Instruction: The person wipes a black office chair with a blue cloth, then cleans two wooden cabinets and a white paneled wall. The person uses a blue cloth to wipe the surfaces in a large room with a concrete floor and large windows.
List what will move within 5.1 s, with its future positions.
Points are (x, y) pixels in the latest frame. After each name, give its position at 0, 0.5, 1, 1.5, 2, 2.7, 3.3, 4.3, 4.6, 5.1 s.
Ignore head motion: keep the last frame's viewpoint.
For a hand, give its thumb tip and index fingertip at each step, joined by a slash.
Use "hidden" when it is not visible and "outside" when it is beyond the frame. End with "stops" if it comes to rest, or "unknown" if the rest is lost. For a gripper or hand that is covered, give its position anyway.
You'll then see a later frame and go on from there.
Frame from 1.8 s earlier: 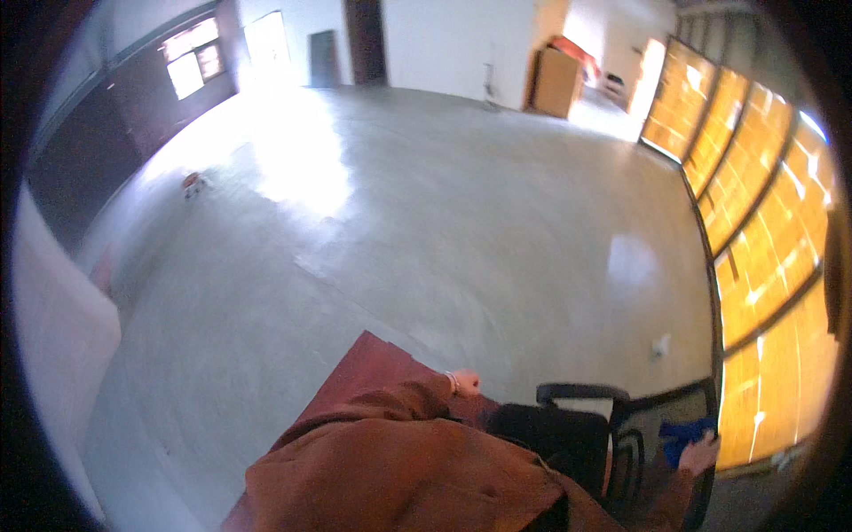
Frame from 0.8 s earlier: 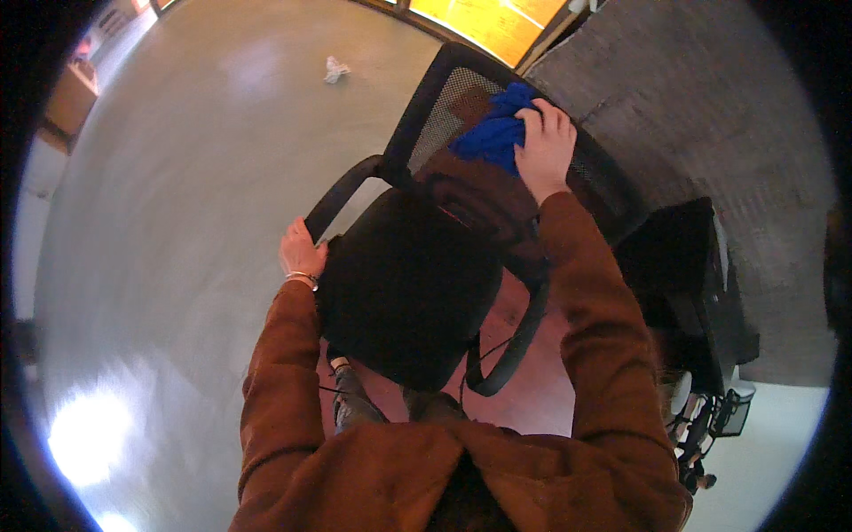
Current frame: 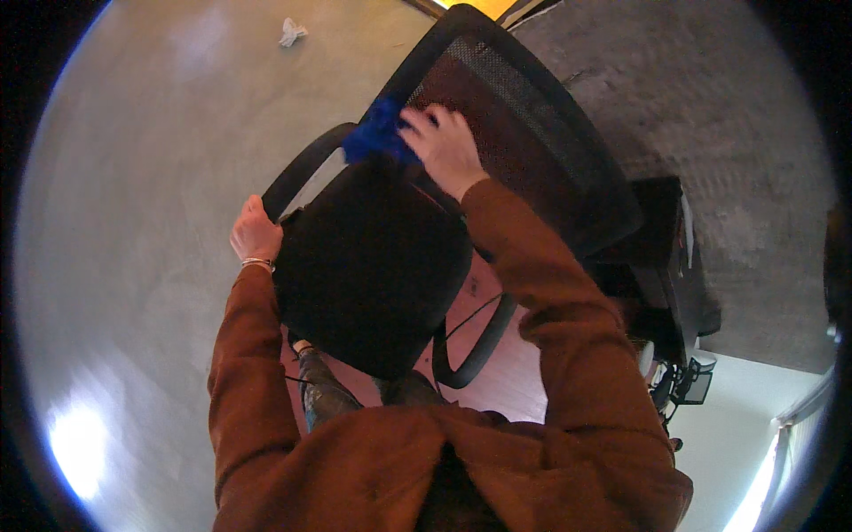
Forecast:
blue cloth: (382, 136) (492, 249) (494, 222) (550, 199) (425, 242) (312, 271) (300, 203) (324, 269) (384, 232) (341, 322)
black mesh office chair: (413, 226) (421, 209) (400, 208) (407, 203) (391, 187) (377, 173) (365, 168) (284, 221) (302, 207) (334, 194)
left hand: (269, 219)/(259, 207) (263, 230)/(256, 222) (256, 253)/(242, 250) (275, 255)/(258, 248) (276, 268)/(257, 264) (276, 266)/(254, 267) (280, 270)/(258, 267) (293, 274)/(265, 274) (291, 281)/(260, 276) (283, 280)/(256, 279)
right hand: (421, 146)/(406, 133) (512, 253)/(510, 251) (514, 240)/(502, 231) (570, 216)/(571, 189) (433, 246)/(442, 228) (331, 274)/(316, 258) (322, 225)/(305, 214) (348, 301)/(346, 276) (395, 231)/(390, 200) (351, 322)/(333, 309)

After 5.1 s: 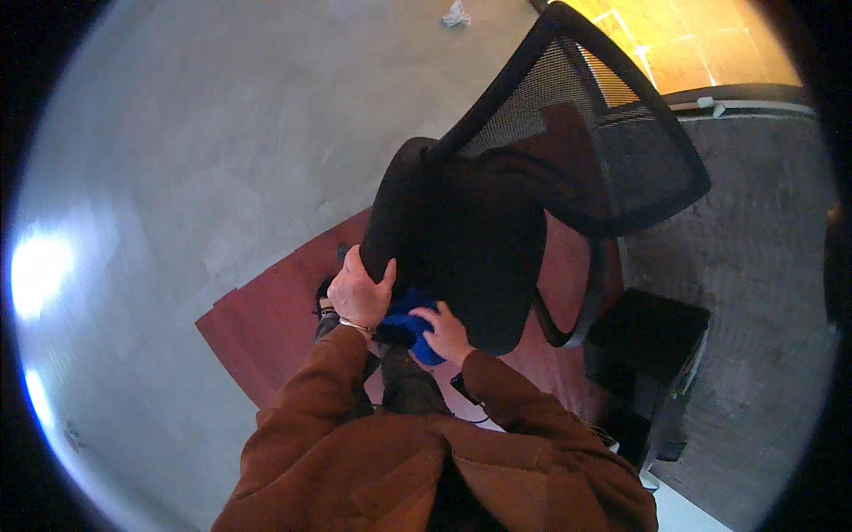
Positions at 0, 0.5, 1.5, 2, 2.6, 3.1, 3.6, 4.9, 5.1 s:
blue cloth: (413, 326) (373, 212) (509, 246) (439, 293) (411, 326) (398, 259) (526, 253) (402, 252) (508, 233)
black mesh office chair: (493, 206) (507, 211) (474, 205) (477, 205) (498, 212) (491, 215) (497, 213) (501, 212) (499, 206)
left hand: (390, 262)/(359, 245) (358, 252)/(338, 231) (338, 245)/(319, 220) (329, 249)/(309, 224) (366, 263)/(346, 237) (364, 267)/(342, 241) (356, 261)/(337, 231) (358, 258)/(332, 232) (359, 255)/(336, 230)
right hand: (422, 330)/(410, 309) (375, 250)/(369, 218) (506, 255)/(521, 249) (461, 281)/(459, 278) (437, 323)/(446, 308) (421, 281)/(419, 265) (527, 260)/(543, 244) (425, 246)/(423, 238) (519, 237)/(532, 222)

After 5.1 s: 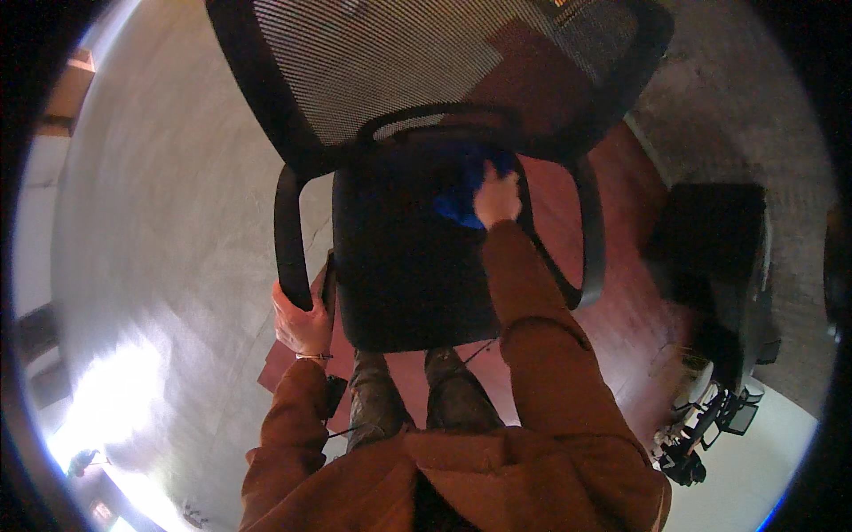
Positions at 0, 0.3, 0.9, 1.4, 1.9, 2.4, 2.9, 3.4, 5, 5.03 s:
blue cloth: (469, 189) (514, 270) (590, 335) (609, 308) (642, 257) (520, 307) (541, 253) (582, 246) (545, 189) (519, 198)
black mesh office chair: (426, 173) (449, 184) (457, 185) (411, 179) (378, 150) (480, 154) (539, 149) (497, 153) (492, 133) (494, 127)
left hand: (310, 289)/(278, 279) (314, 290)/(282, 271) (287, 282)/(264, 254) (253, 251)/(233, 244) (234, 254)/(207, 248) (374, 283)/(345, 279) (468, 307)/(461, 282) (407, 316)/(385, 328) (434, 327)/(422, 338) (437, 326)/(425, 338)
right hand: (481, 187)/(490, 165) (518, 273)/(537, 263) (599, 358)/(622, 333) (596, 319)/(607, 311) (619, 275)/(640, 267) (526, 323)/(518, 309) (529, 309)/(540, 282) (579, 264)/(598, 251) (537, 212)/(530, 198) (521, 226)/(514, 215)

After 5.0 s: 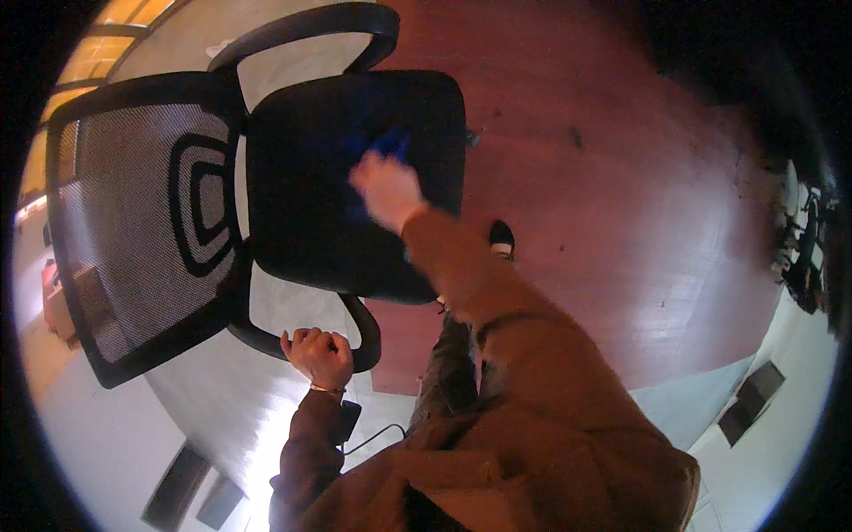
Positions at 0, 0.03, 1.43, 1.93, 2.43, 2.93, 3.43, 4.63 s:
blue cloth: (369, 162) (350, 193) (375, 121) (377, 170) (211, 325) (228, 347) (202, 252) (218, 305)
black mesh office chair: (280, 193) (276, 190) (239, 220) (187, 222) (116, 253) (99, 420) (108, 392) (105, 403)
left hand: (331, 336)/(331, 345) (331, 335)/(332, 344) (350, 318)/(349, 324) (328, 243)/(333, 256) (175, 325)/(189, 257) (214, 350)/(214, 325) (200, 251)/(186, 257) (204, 309)/(196, 284)
right hand: (374, 186)/(364, 180) (367, 211)/(359, 206) (378, 150)/(360, 128) (362, 165)/(362, 158) (100, 231)/(159, 236) unknown

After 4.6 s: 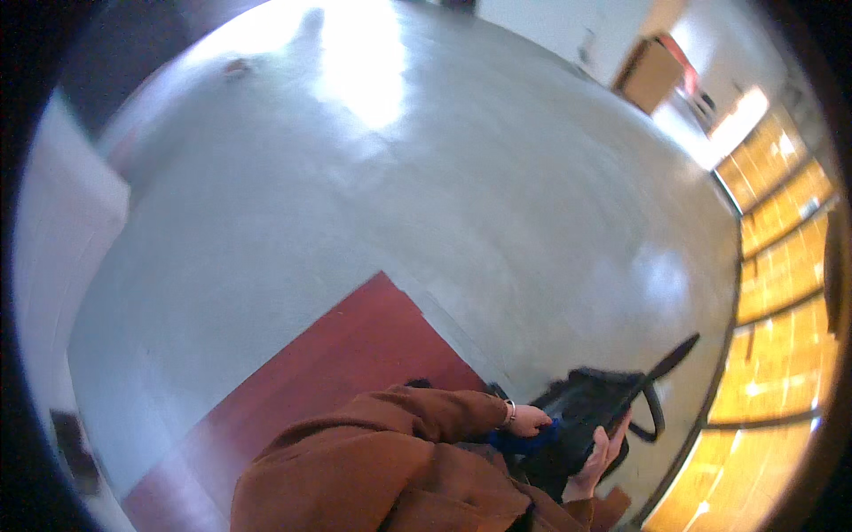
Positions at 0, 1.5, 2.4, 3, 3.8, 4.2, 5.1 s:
blue cloth: (526, 436) (246, 351) (191, 332) (157, 278) (154, 224) (128, 249) (100, 276)
left hand: (532, 433)/(543, 432) (234, 339)/(239, 334) (182, 327)/(182, 327) (122, 299)/(129, 299) (60, 340)/(55, 355) (59, 349)/(56, 364) (85, 318)/(89, 323)
right hand: (603, 432)/(626, 401) (393, 327)/(392, 316) (258, 264)/(263, 263) (152, 274)/(155, 276) (150, 217)/(153, 220) (125, 244)/(127, 247) (96, 273)/(100, 275)

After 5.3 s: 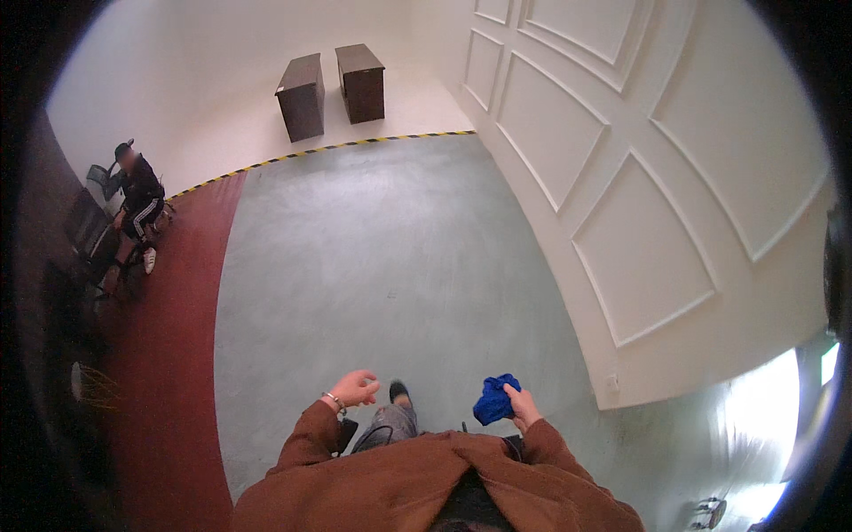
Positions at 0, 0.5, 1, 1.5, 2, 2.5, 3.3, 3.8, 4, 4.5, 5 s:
blue cloth: (495, 399) (511, 274) (507, 179) (452, 113) (456, 94) (441, 78) (402, 60) (377, 71) (376, 70) (369, 71) (369, 70)
left hand: (379, 386)/(376, 382) (412, 242)/(408, 246) (450, 166)/(446, 171) (457, 114)/(449, 114) (447, 95)/(446, 96) (436, 67)/(437, 69) (395, 55)/(396, 57) (378, 77)/(370, 81) (378, 79)/(369, 81) (369, 80)/(361, 80) (368, 79)/(361, 79)
right hand: (506, 387)/(502, 390) (526, 264)/(525, 268) (509, 169)/(511, 175) (452, 111)/(450, 112) (462, 91)/(461, 91) (448, 81)/(445, 83) (407, 58)/(406, 62) (388, 67)/(385, 64) (384, 71)/(376, 68) (372, 70)/(366, 70) (376, 73)/(369, 70)

